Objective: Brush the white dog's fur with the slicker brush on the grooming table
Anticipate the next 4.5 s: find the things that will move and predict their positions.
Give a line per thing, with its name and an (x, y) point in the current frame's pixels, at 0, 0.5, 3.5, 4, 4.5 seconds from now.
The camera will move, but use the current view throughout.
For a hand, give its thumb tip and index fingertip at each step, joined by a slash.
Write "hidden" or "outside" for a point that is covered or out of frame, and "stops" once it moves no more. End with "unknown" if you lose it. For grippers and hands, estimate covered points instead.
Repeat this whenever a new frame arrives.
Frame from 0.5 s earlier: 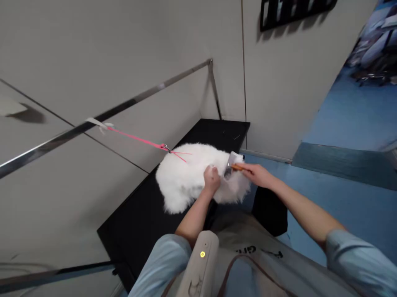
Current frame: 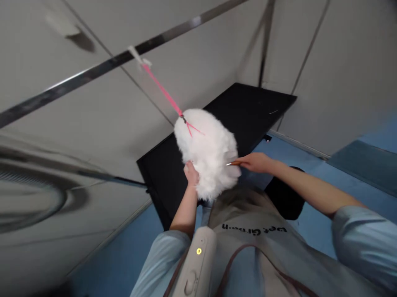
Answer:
slicker brush with orange handle: (233, 164) (233, 160) (215, 173) (244, 139) (217, 170)
fluffy white dog: (208, 151) (202, 152) hidden (201, 153) (196, 150)
left hand: (186, 158)/(195, 163) (203, 165)/(202, 175) unknown
right hand: (246, 163)/(238, 162) (234, 162)/(230, 158) (228, 157)/(232, 159) (241, 148)/(245, 151) (232, 153)/(236, 154)

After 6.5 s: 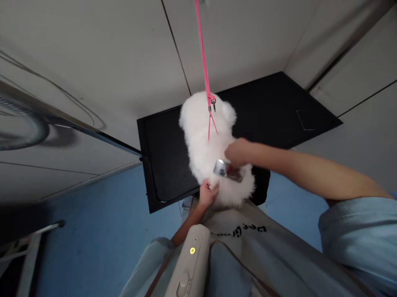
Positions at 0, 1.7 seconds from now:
slicker brush with orange handle: (227, 170) (260, 172)
left hand: (219, 184)/(215, 181) (222, 169)/(224, 175)
right hand: (235, 160)/(236, 154) (263, 175)/(264, 176)

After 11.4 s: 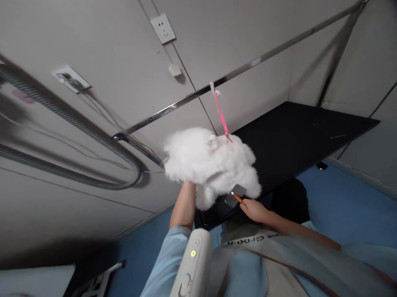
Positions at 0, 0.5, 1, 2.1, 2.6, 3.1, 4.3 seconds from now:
slicker brush with orange handle: (236, 196) (233, 202) (229, 208) (211, 198) (232, 166) (224, 204) (241, 195)
fluffy white dog: hidden hidden (215, 193) hidden hidden (219, 183) hidden
right hand: (239, 201)/(241, 207) (225, 215)/(230, 219) (241, 205)/(244, 206) (221, 188)/(222, 188) (230, 177)/(234, 178) (228, 187)/(230, 187) (245, 185)/(248, 185)

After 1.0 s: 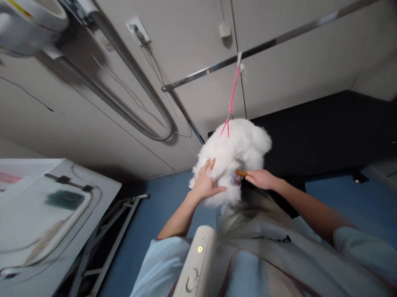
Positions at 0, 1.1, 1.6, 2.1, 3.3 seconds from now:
slicker brush with orange handle: (239, 175) (225, 162) (253, 141) (235, 170) (254, 167)
right hand: (251, 175)/(253, 178) (237, 156)/(237, 157) (248, 150)/(251, 152) (243, 157)/(245, 159) (261, 159)/(264, 160)

